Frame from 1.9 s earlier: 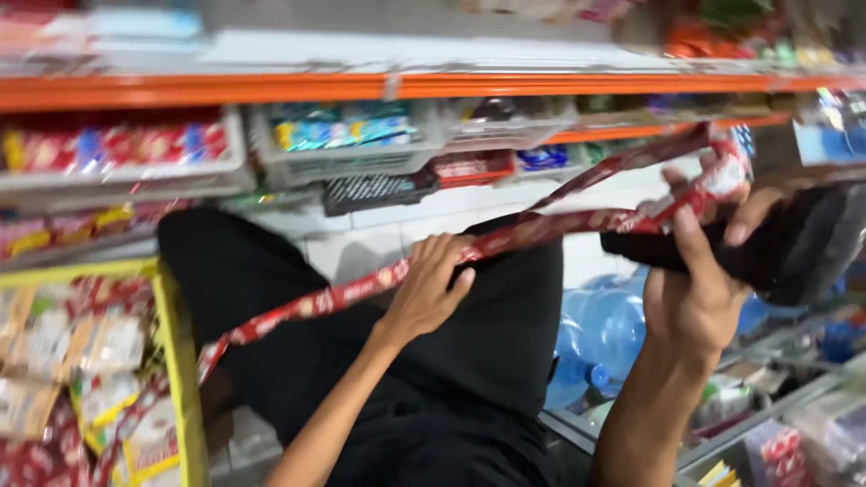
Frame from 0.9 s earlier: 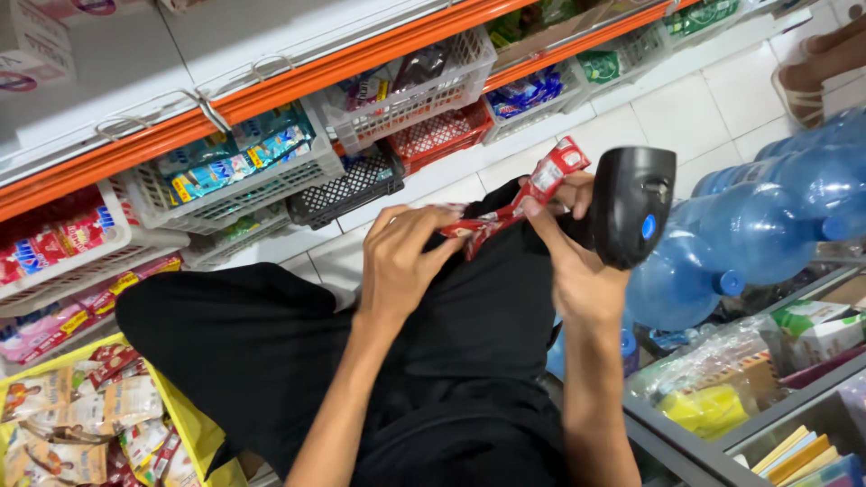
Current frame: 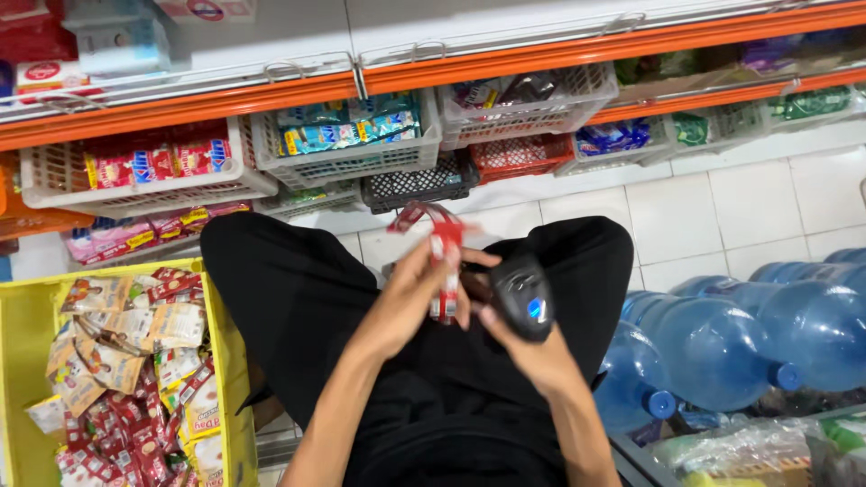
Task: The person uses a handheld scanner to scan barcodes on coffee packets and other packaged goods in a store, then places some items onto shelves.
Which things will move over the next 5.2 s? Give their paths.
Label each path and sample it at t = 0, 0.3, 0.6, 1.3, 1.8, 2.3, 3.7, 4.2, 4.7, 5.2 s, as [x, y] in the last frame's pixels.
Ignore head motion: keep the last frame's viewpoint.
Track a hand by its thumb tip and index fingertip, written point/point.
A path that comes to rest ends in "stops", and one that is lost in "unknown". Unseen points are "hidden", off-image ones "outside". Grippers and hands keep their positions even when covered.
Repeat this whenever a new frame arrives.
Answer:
black handheld barcode scanner: [518, 295] [550, 253] [534, 260] [487, 358] [486, 363] [559, 290] [506, 371] [483, 363] [558, 304] [503, 375]
red Nescafe sachet strip: [444, 257] [476, 283] [457, 264] [433, 238] [467, 262] [471, 291] [445, 279] [459, 279] [438, 292] [447, 282]
left hand: [443, 246]/[467, 230] [482, 360]/[493, 354] [456, 352]/[460, 294] [417, 246]/[419, 223] [443, 269]/[450, 244] [460, 304]/[480, 297] [430, 274]/[459, 264] [437, 293]/[456, 267] [416, 290]/[462, 283] [415, 275]/[445, 267]
right hand: [480, 315]/[480, 289] [527, 278]/[528, 266] [467, 313]/[502, 291] [493, 370]/[495, 342] [500, 375]/[489, 332] [533, 313]/[530, 289] [528, 378]/[518, 350] [488, 386]/[473, 342] [520, 318]/[512, 298] [535, 402]/[520, 351]

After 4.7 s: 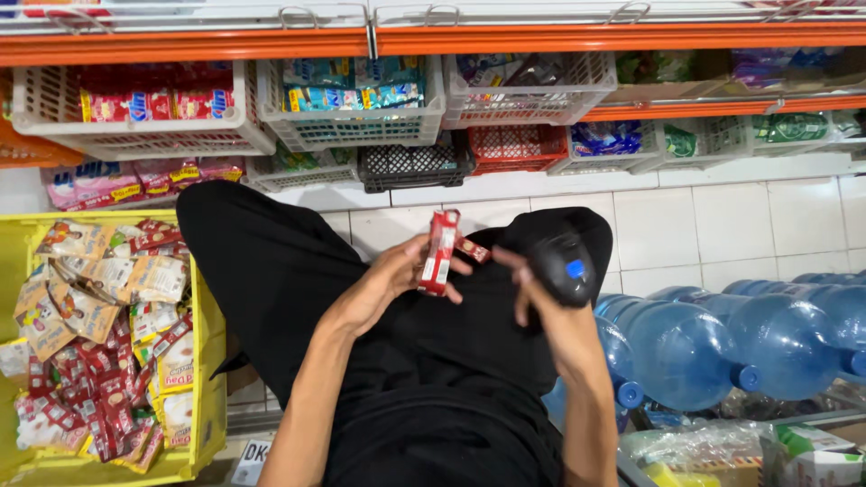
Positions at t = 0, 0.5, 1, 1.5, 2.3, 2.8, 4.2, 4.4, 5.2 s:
black handheld barcode scanner: [559, 271] [499, 338] [536, 296] [500, 351] [581, 272] [505, 344] [465, 341] [507, 297] [495, 341]
red Nescafe sachet strip: [440, 253] [447, 248] [465, 256] [455, 255] [453, 258] [449, 255] [439, 257] [443, 253] [448, 255]
left hand: [419, 248]/[463, 248] [416, 237]/[445, 234] [404, 250]/[469, 246] [396, 246]/[461, 225] [389, 254]/[465, 259] [417, 258]/[463, 236] [385, 249]/[440, 235] [370, 237]/[433, 239] [416, 255]/[446, 232]
right hand: [520, 283]/[512, 264] [530, 364]/[518, 315] [501, 357]/[482, 316] [517, 363]/[519, 340] [548, 292]/[534, 270] [515, 361]/[523, 343] [464, 358]/[459, 309] [498, 306]/[486, 313] [500, 354]/[503, 326]

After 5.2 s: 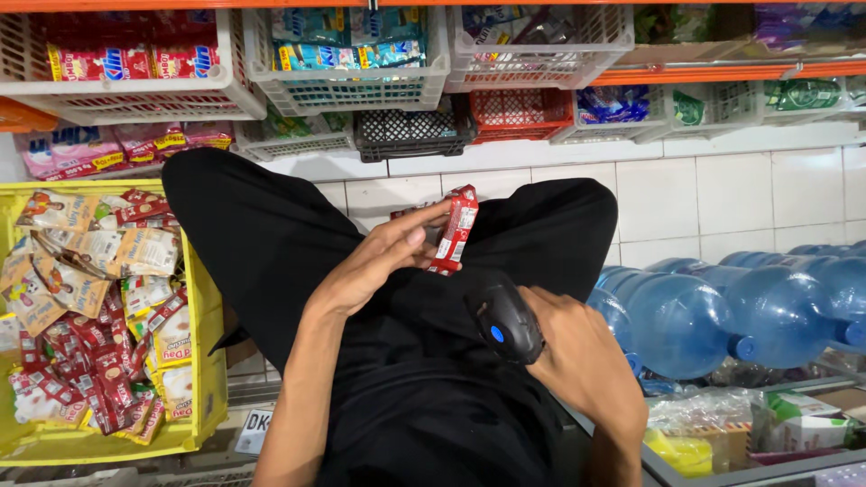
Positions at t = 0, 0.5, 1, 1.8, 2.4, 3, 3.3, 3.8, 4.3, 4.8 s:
black handheld barcode scanner: [505, 321] [584, 279] [507, 340] [523, 266] [506, 339] [463, 241] [508, 267] [598, 236] [691, 216] outside
red Nescafe sachet strip: [456, 231] [439, 272] [434, 246] [469, 269] [452, 245] [381, 283] [395, 218] [475, 210] [517, 205] [588, 171]
left hand: [424, 232]/[453, 207] [401, 242]/[463, 245] [426, 231]/[448, 201] [448, 300]/[467, 239] [444, 289]/[448, 223] [347, 339]/[399, 233] [308, 208]/[363, 119] [444, 239]/[452, 207] [475, 280]/[476, 222] [482, 289]/[475, 250]
right hand: [510, 334]/[513, 305] [533, 305]/[516, 263] [508, 354]/[515, 334] [488, 289]/[483, 279] [513, 348]/[523, 334] [422, 264]/[427, 225] [432, 264]/[447, 259] [500, 232]/[539, 227] [562, 194]/[622, 201] [711, 90]/[770, 111]

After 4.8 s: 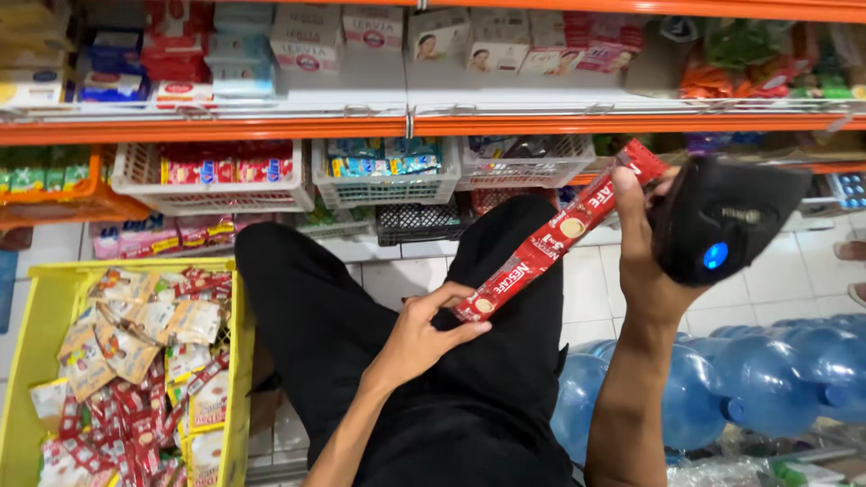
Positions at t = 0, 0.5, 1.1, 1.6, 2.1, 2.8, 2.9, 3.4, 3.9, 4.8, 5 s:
black handheld barcode scanner: [724, 219] [613, 266] [568, 221] [648, 139] [557, 197] [543, 219] [542, 222] [551, 236] [550, 244] [656, 206] [704, 204]
red Nescafe sachet strip: [558, 234] [500, 314] [515, 215] [578, 162] [512, 212] [480, 246] [483, 254] [494, 266] [499, 237] [563, 219] [579, 227]
left hand: [488, 332]/[479, 302] [520, 396]/[480, 341] [524, 208]/[476, 132] [536, 303]/[517, 266] [570, 270]/[569, 269] [512, 204]/[478, 181] [494, 205]/[472, 187] [488, 256]/[472, 248] [514, 232]/[487, 200] [556, 265]/[542, 216] [544, 289]/[537, 251]
right hand: [625, 179]/[661, 190] [556, 259]/[576, 264] [520, 240]/[516, 202] [584, 153]/[566, 135] [462, 175]/[469, 132] [495, 256]/[504, 214] [491, 257]/[506, 221] [503, 278]/[497, 239] [496, 262]/[507, 225] [577, 211]/[600, 174] [616, 204]/[636, 181]

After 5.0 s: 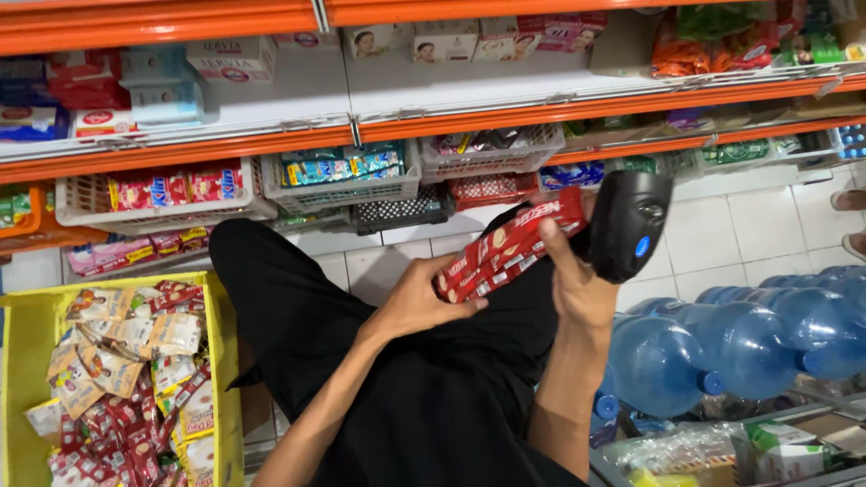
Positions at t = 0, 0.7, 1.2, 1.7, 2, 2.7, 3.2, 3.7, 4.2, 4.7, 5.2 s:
black handheld barcode scanner: [628, 225] [616, 247] [521, 258] [538, 286] [538, 290] [468, 234] [563, 171] outside outside outside outside
red Nescafe sachet strip: [511, 246] [454, 253] [410, 270] [400, 271] [366, 327] [379, 227] [445, 178] outside outside outside outside
left hand: [482, 308]/[478, 266] [382, 286]/[363, 209] [390, 280]/[369, 232] [343, 287]/[345, 236] [398, 310]/[393, 263] [406, 286]/[371, 211] [420, 246]/[406, 196] outside outside outside outside
right hand: [540, 226]/[561, 200] [546, 260]/[579, 243] [489, 312]/[482, 260] [486, 309]/[496, 278] [467, 337]/[472, 257] [394, 251]/[413, 215] [482, 180]/[510, 146] outside outside outside outside

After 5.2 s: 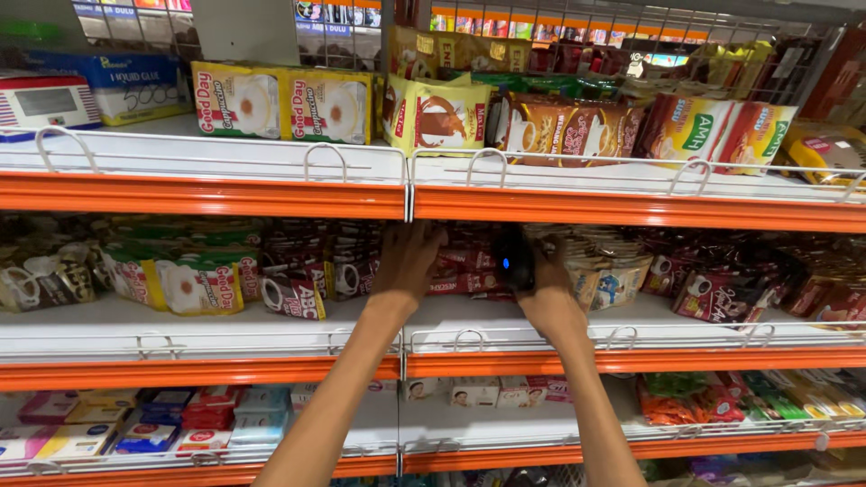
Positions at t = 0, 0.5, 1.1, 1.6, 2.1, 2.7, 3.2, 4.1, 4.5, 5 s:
black handheld barcode scanner: [513, 258] [517, 254] outside outside outside outside outside outside outside outside
red Nescafe sachet strip: [464, 271] [473, 269] [498, 240] hidden hidden hidden hidden hidden hidden hidden
left hand: [428, 268]/[442, 240] [457, 281]/[439, 264] outside outside outside outside outside outside outside outside
right hand: [515, 282]/[526, 239] [514, 271]/[527, 233] outside outside outside outside outside outside outside outside

